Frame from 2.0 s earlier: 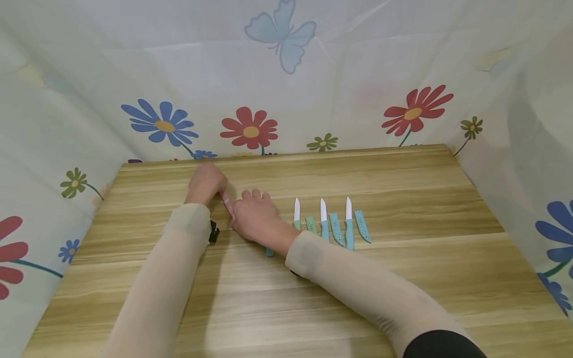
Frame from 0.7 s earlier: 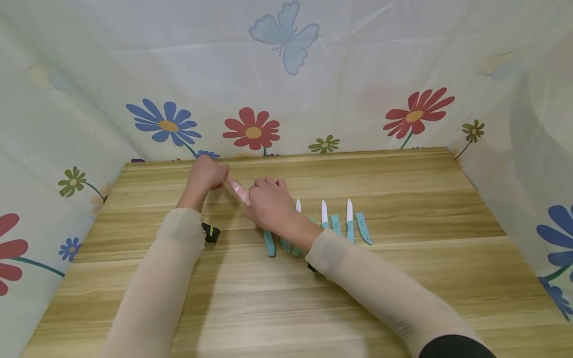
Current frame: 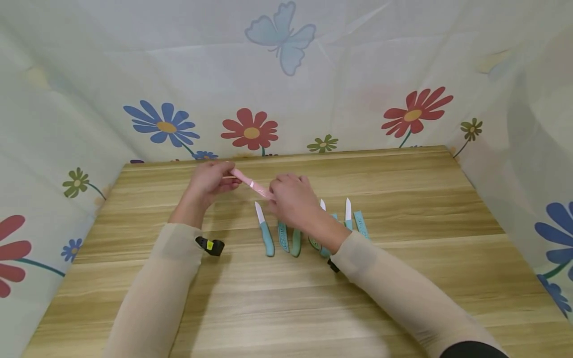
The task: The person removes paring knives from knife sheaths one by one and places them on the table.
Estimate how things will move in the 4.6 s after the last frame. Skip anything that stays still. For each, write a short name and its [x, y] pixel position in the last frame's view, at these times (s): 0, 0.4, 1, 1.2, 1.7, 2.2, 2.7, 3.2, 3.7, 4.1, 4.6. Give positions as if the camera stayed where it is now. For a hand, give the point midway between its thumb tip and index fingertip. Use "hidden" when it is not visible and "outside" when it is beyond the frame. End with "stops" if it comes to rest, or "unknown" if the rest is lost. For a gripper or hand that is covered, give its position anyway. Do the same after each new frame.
pink-handled paring knife: [247, 180] [259, 182] [276, 187] [282, 189] [291, 189] [294, 193] stops
pink knife sheath: [263, 192] [278, 189] [297, 191] [302, 192] [310, 188] [313, 192] [313, 192] [313, 191] [311, 192] stops
left hand: [232, 166] [239, 169] [253, 179] [259, 181] [267, 185] [270, 190] [267, 186] [277, 186] [284, 194] stops
right hand: [267, 200] [282, 195] [298, 194] [302, 194] [310, 189] [312, 192] [312, 193] [312, 193] [310, 195] stops

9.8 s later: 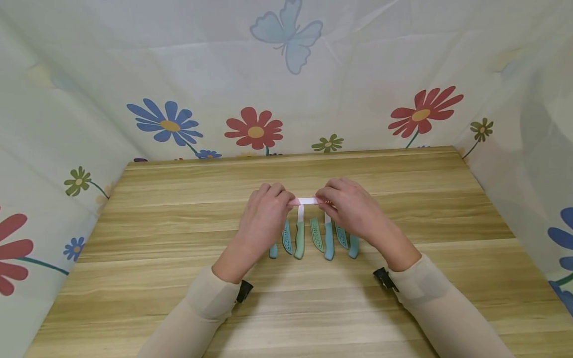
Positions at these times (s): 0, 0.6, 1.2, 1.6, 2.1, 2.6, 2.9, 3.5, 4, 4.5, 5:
pink-handled paring knife: [295, 202] [293, 200] [293, 200] [292, 200] [291, 199] [288, 197] [286, 196] [276, 194] [260, 195] [245, 201] [235, 209]
pink knife sheath: [320, 201] [322, 199] [323, 199] [324, 198] [326, 196] [329, 194] [330, 194] [328, 196] [312, 197] [284, 203] hidden
left hand: [289, 202] [287, 201] [286, 201] [286, 201] [286, 200] [282, 198] [280, 197] [271, 195] [253, 198] [239, 205] [229, 210]
right hand: [311, 203] [313, 202] [314, 200] [315, 200] [316, 199] [318, 196] [320, 195] [319, 198] [303, 200] [275, 203] [255, 211]

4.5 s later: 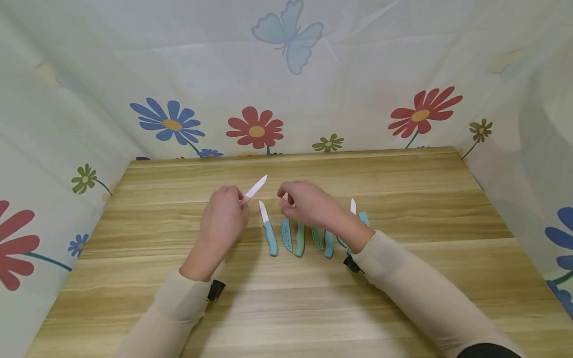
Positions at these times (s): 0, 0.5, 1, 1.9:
pink-handled paring knife: [245, 199] [236, 207] [236, 218] [237, 219]
left hand: [239, 203] [230, 208] [229, 217] [231, 222]
right hand: [275, 201] [255, 209] [252, 229] [245, 228]

